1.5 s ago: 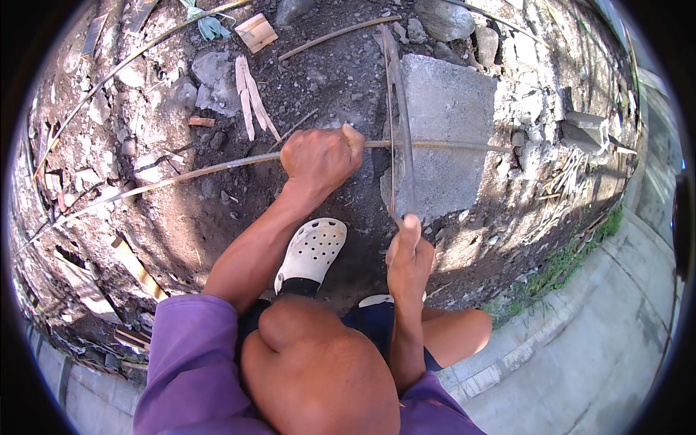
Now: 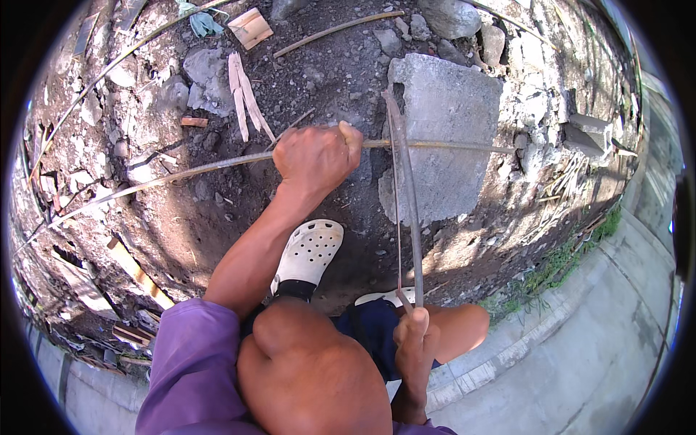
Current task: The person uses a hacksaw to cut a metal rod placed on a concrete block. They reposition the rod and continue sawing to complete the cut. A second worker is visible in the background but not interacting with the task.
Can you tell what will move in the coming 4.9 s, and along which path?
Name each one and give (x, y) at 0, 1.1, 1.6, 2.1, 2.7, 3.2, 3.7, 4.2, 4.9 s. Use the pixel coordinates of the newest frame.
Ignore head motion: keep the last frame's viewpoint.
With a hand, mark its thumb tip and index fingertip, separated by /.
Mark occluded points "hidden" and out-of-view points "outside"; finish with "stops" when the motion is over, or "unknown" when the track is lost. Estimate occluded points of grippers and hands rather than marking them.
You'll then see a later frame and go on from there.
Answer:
metal-frame hacksaw: (407, 201) (403, 165) (404, 195) (407, 211) (384, 77) (384, 79) (398, 92) (395, 94) (384, 87)
long steel rebar rod: (245, 160) (228, 149) (228, 150) (222, 153) (165, 206) (181, 215) (178, 191) (183, 168) (227, 198)
left hand: (344, 126)/(330, 150) (343, 118)/(331, 141) (343, 120)/(332, 139) (342, 119)/(332, 138) (342, 121)/(322, 134) (351, 140)/(324, 135) (357, 140)/(329, 137) (361, 143)/(330, 141) (352, 138)/(322, 138)
right hand: (415, 287)/(397, 318) (414, 265)/(397, 297) (413, 284)/(397, 318) (415, 297)/(396, 327) (391, 174)/(375, 196) (387, 171)/(370, 178) (405, 197)/(386, 235) (408, 211)/(395, 244) (391, 186)/(374, 209)

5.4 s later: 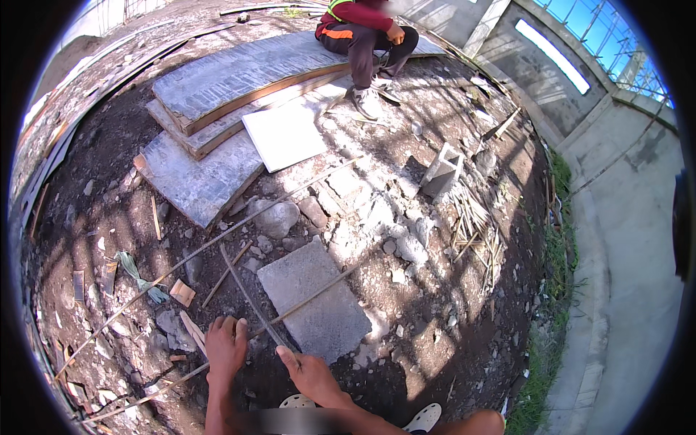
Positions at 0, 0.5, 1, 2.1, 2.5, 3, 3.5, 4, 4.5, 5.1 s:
metal-frame hacksaw: (249, 299) (232, 270) (241, 286) (251, 304) (249, 299) (248, 303) (254, 301) (261, 303) (255, 303) (247, 300)
long steel rebar rod: (187, 376) (187, 376) (187, 376) (176, 382) (185, 379) (188, 378) (193, 373) (183, 379) (201, 367) (203, 370)
left hand: (241, 323)/(237, 332) (299, 316)/(281, 318) (359, 338)/(339, 328) (226, 343)/(219, 353) (237, 333)/(230, 348) (234, 332)/(232, 350) (237, 333)/(236, 341) (242, 333)/(238, 340) (254, 326)/(248, 340) (245, 323)/(243, 339)
right hand: (282, 351)/(291, 366) (280, 351)/(288, 364) (278, 355)/(281, 349) (282, 350)/(293, 367) (281, 351)/(287, 365) (278, 352)/(284, 363) (285, 351)/(294, 367) (297, 344)/(311, 373) (284, 353)/(297, 369) (279, 352)/(292, 370)

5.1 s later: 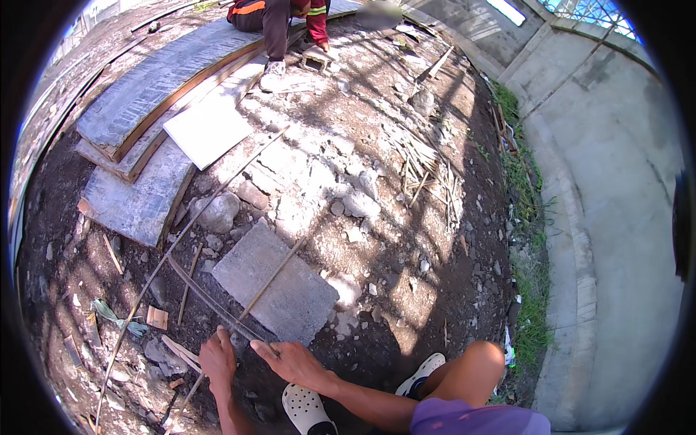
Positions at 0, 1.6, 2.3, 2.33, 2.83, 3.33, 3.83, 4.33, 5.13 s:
metal-frame hacksaw: (211, 304) (209, 305) (208, 302) (208, 302) (218, 296) (212, 305) (209, 305) (207, 303) (214, 291)
left hand: (219, 328)/(224, 343) (222, 331)/(223, 345) (219, 327)/(223, 342) (219, 327)/(223, 341) (225, 330)/(227, 339) (222, 332)/(225, 352) (213, 348)/(206, 343) (212, 340)/(209, 343) (226, 325)/(228, 334)
right hand: (255, 346)/(277, 360) (258, 345)/(275, 359) (257, 342)/(271, 353) (258, 342)/(272, 353) (264, 338)/(276, 343) (260, 348)/(283, 361) (252, 349)/(272, 367) (249, 345)/(267, 364) (262, 321)/(290, 341)

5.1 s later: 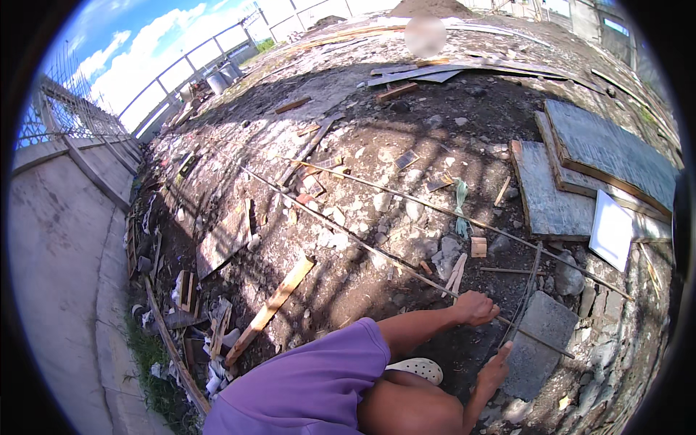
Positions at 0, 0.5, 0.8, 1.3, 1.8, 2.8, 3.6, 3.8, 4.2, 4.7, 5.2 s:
metal-frame hacksaw: (526, 296) (528, 297) (525, 300) (524, 307) (519, 317) (521, 310) (490, 369) (516, 314) (488, 361) (494, 353) (496, 362)
long steel rebar rod: (419, 276) (419, 274) (429, 282) (433, 286) (434, 288) stops
right hand: (510, 341)/(487, 368) (514, 341)/(492, 370) (508, 345)/(486, 370) (507, 350)/(483, 377) (496, 367)/(472, 391) (499, 357)/(478, 383) (459, 409)/(440, 423) (492, 363)/(473, 384) (467, 394)/(450, 409) (472, 388)/(454, 405) (475, 396)/(455, 415)

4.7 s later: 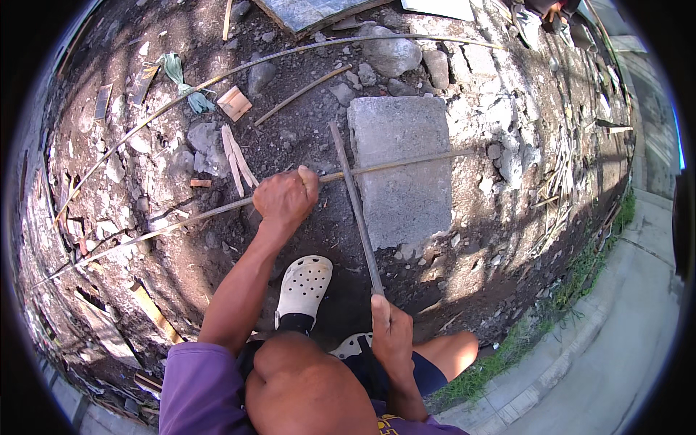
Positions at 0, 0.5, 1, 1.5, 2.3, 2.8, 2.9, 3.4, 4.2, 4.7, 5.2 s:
metal-frame hacksaw: (358, 212) (370, 218) (379, 216) (374, 235) (348, 140) (509, 214) (495, 215) (456, 231) stops
long steel rebar rod: (223, 209) (226, 209) (227, 209) (228, 205) (224, 199) (226, 199) (222, 200) (209, 245) (200, 304) (195, 271) (202, 277)
left hand: (303, 169)/(296, 187) (308, 167)/(303, 187) (311, 166)/(306, 186) (308, 164)/(301, 186) (306, 156)/(298, 177) (310, 175)/(303, 163) (307, 180)/(299, 168) (308, 224)/(292, 219) (221, 293)/(204, 291) (221, 264)/(203, 261) (222, 268)/(205, 265)
right hand: (369, 283)/(369, 303) (380, 287)/(381, 311) (399, 296)/(393, 331) (383, 308)/(378, 325) (367, 224)/(367, 259) (485, 268)/(467, 287) (474, 264)/(458, 281) (473, 253)/(494, 237) (368, 280)/(390, 271) (374, 250)/(393, 239) (371, 257)/(388, 247)

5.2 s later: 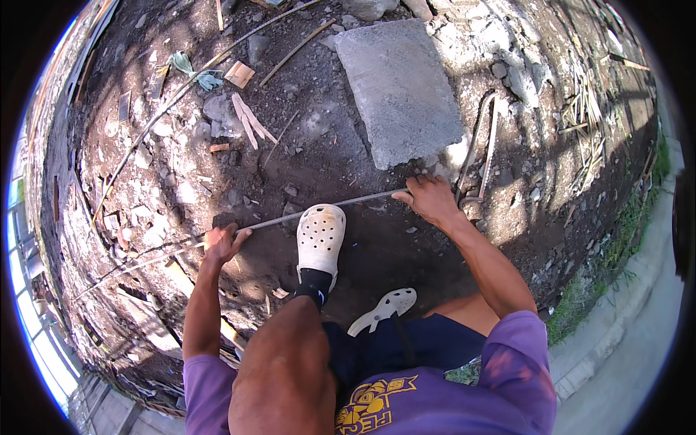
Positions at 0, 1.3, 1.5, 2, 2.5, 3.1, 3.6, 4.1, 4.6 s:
long steel rebar rod: (226, 235) (217, 240) (217, 239) (214, 243) (224, 244) (236, 220) (226, 116) (264, 130) (241, 145)
short rebar offcut: hidden hidden hidden (332, 255) (440, 231) hidden hidden hidden hidden
left hand: (249, 230)/(234, 232) (253, 235)/(238, 239) (253, 235)/(237, 238) (255, 239)/(238, 245) (249, 233)/(234, 241) (218, 231)/(208, 222) (211, 129)/(197, 147) (310, 100)/(293, 117) (310, 128)/(289, 114)
right hand: (395, 195)/(413, 185) (391, 218)/(421, 231) (394, 224)/(419, 238) (338, 240)/(335, 259) (443, 242)/(457, 262) (627, 232)/(624, 233) (547, 192)/(545, 193) (544, 199)/(539, 203) (533, 188)/(529, 197)

